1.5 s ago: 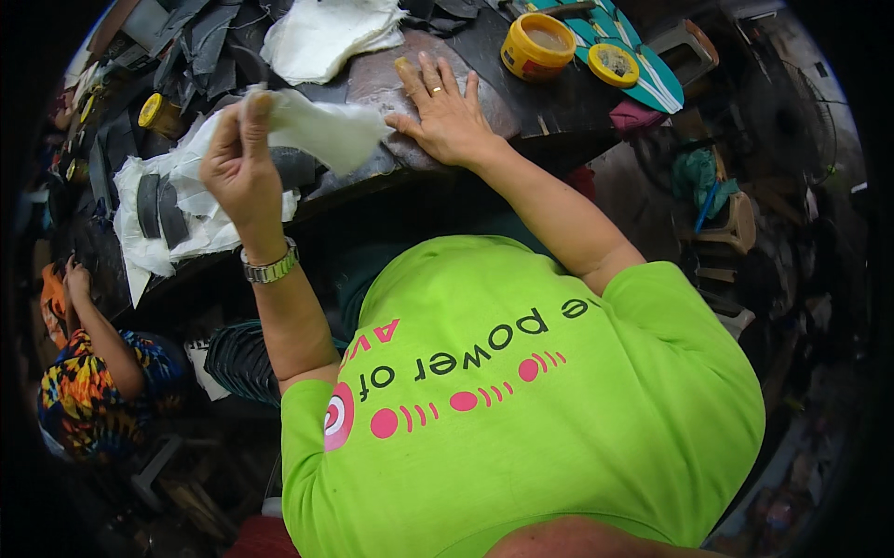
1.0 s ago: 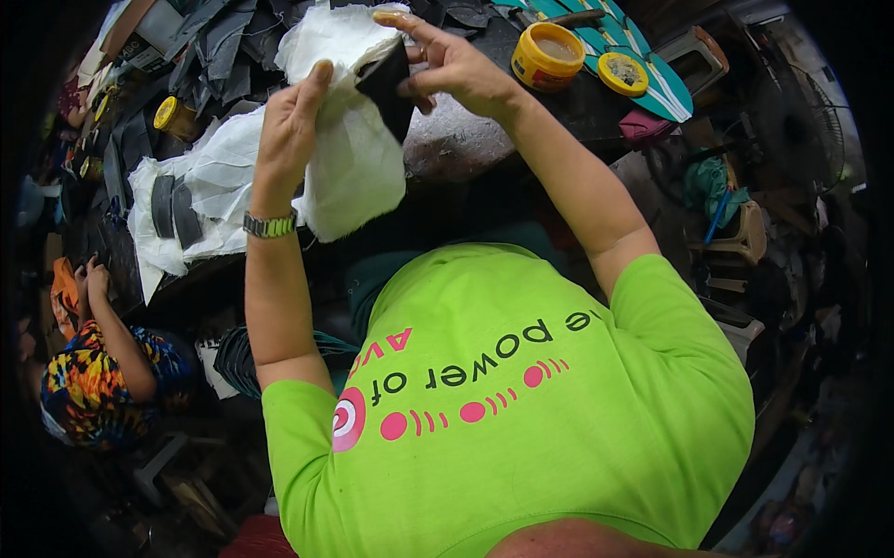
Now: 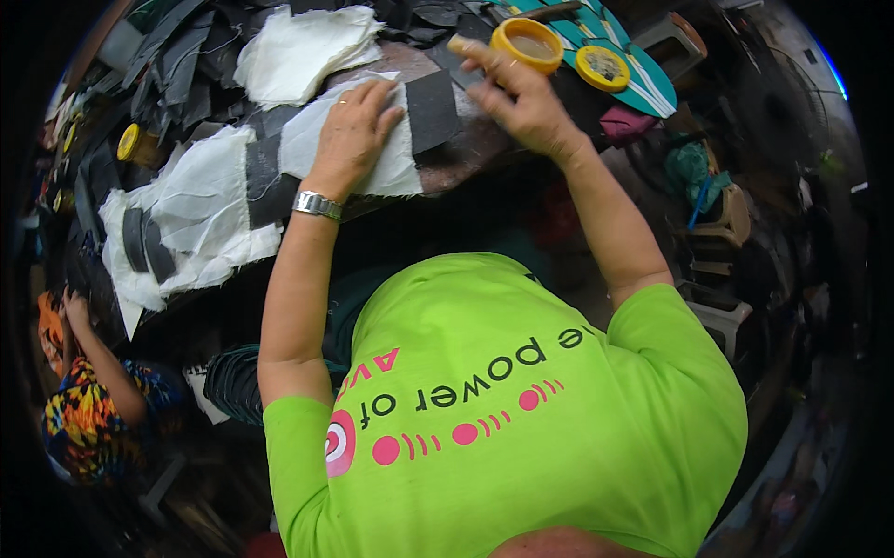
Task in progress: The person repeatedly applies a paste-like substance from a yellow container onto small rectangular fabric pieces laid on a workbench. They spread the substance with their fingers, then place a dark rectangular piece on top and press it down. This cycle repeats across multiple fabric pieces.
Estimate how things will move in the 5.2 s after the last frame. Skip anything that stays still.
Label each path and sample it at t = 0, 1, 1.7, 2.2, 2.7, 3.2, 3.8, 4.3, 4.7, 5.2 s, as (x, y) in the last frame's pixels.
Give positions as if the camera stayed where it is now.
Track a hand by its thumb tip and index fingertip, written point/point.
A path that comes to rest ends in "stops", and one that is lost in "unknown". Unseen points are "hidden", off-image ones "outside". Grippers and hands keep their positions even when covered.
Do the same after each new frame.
left hand: (397, 112)/(391, 85) (383, 106)/(373, 74) (373, 100)/(374, 73) (374, 96)/(371, 70) (375, 98)/(371, 70) (380, 100)/(372, 68) (385, 101)/(369, 69) (391, 109)/(366, 68) (392, 110)/(367, 69) (372, 81)/(359, 61)
right hand: (487, 85)/(465, 52) (394, 102)/(391, 72) (422, 179)/(395, 150) (496, 113)/(474, 95) (548, 40)/(556, 44) (414, 129)/(401, 88) (463, 138)/(429, 123) (451, 154)/(423, 128) (471, 117)/(443, 101) (482, 190)/(456, 149)

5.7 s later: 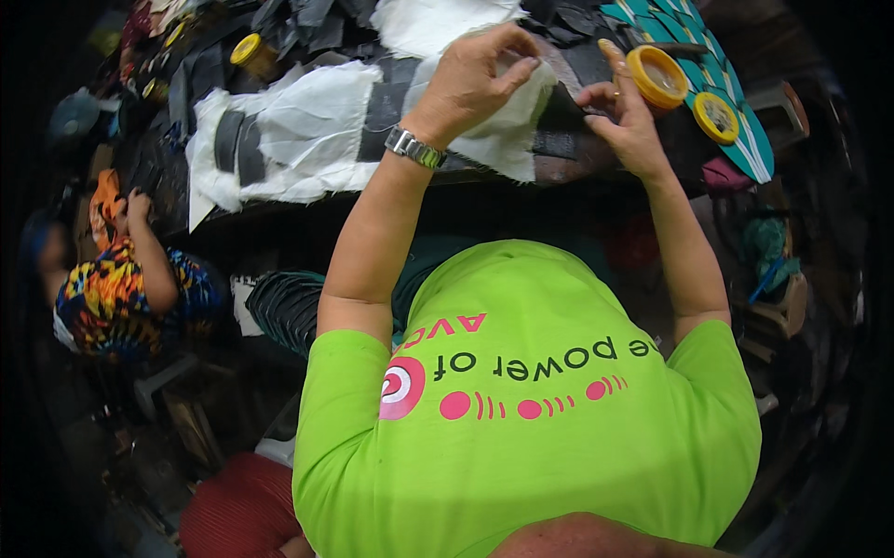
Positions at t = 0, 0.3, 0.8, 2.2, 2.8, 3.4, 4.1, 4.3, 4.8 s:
white fabric piece with dark tab: (500, 119) (387, 119) (261, 149) (288, 121) stops
white fabric piece with dark tab: (440, 20) (440, 20) (440, 20) outside (508, 91) (513, 105) (514, 102) (510, 104) (511, 108)
left hand: (530, 66)/(531, 51) (358, 48)/(361, 23) (251, 73)/(254, 68) (497, 53)/(476, 43) (387, 41)/(368, 11) (551, 137)/(542, 80) (530, 158)/(528, 147) (533, 168)/(523, 149) (519, 133)/(524, 108)
right hand: (588, 117)/(601, 45) (500, 126)/(451, 11) (299, 113)/(277, 47) outside (571, 98)/(629, 57) (658, 66)/(663, 63) (628, 91)/(612, 106) (565, 83)/(542, 59) (526, 93)/(542, 53)

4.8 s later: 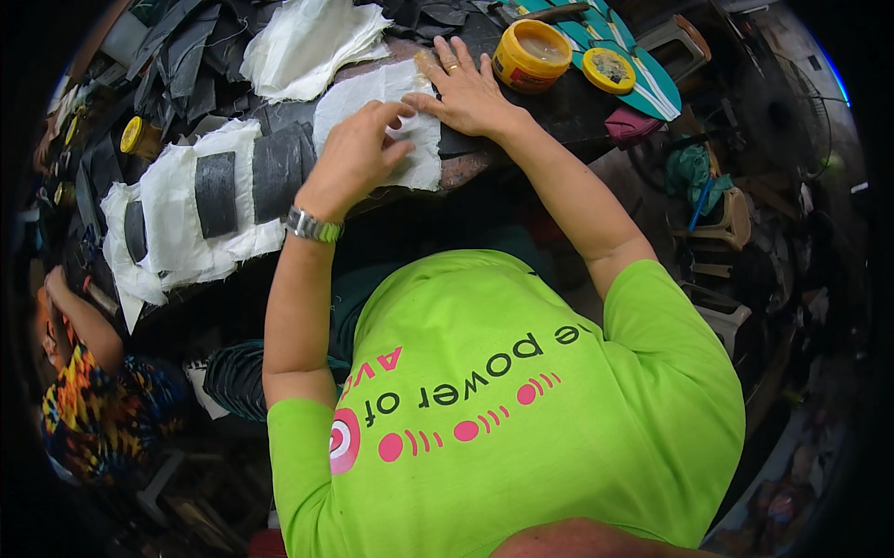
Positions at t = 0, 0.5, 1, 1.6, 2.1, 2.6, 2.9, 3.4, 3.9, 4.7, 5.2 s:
left hand: (407, 147)/(407, 119) (391, 91)/(397, 70) (399, 90)/(399, 66) (405, 83)/(399, 58) stops
right hand: (407, 101)/(416, 55) (428, 100)/(414, 69) (453, 156)/(431, 141) (447, 214)/(421, 181) (414, 85)/(422, 45) (523, 29)/(508, 27) (555, 18)/(549, 23) (449, 118)/(435, 83) (463, 164)/(435, 136) (464, 128)/(443, 94) (496, 95)/(470, 84)

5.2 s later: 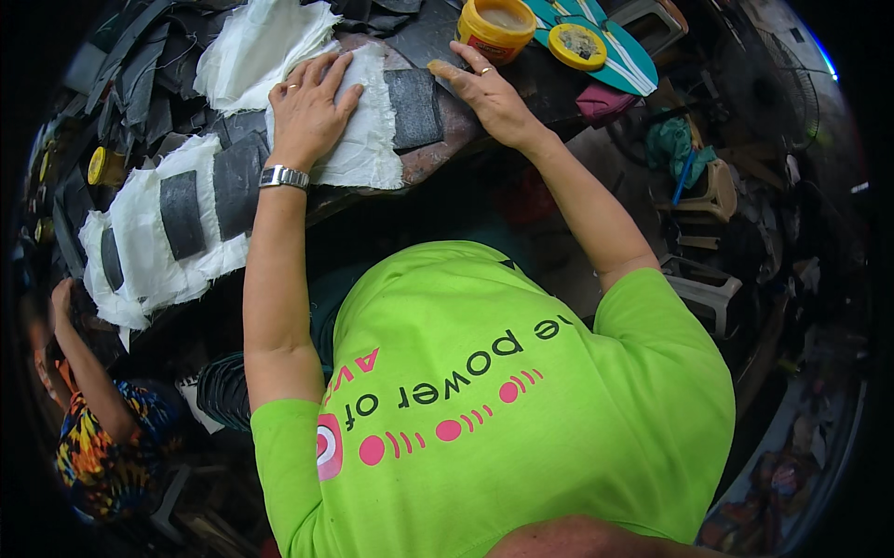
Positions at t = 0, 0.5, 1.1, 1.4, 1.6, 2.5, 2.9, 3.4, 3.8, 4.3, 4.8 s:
white fabric piece with dark tab: (359, 120) (361, 119) (362, 122) (359, 120) (358, 118) (134, 247) (114, 252) stops
white fabric piece with dark tab: (265, 49) (265, 49) (265, 49) (265, 49) (265, 49) (265, 49) (277, 31) (192, 14) (352, 87) (348, 111) (340, 113)
left hand: (355, 90)/(347, 55) (355, 90)/(347, 54) (358, 89)/(350, 53) (362, 90)/(347, 52) (359, 81)/(340, 57) (88, 213)/(85, 176) (265, 99)/(262, 71) (291, 65)/(203, 41) (328, 128)/(341, 81) (348, 157)/(344, 152) (412, 158)/(377, 98)
right hand: (455, 81)/(429, 72) (456, 174)/(433, 152) (390, 118)/(392, 78) (428, 83)/(438, 31) (435, 61)/(430, 7) (191, 116)/(154, 76) outside outside (402, 85)/(435, 20) (408, 133)/(414, 46) (376, 70)/(373, 2)

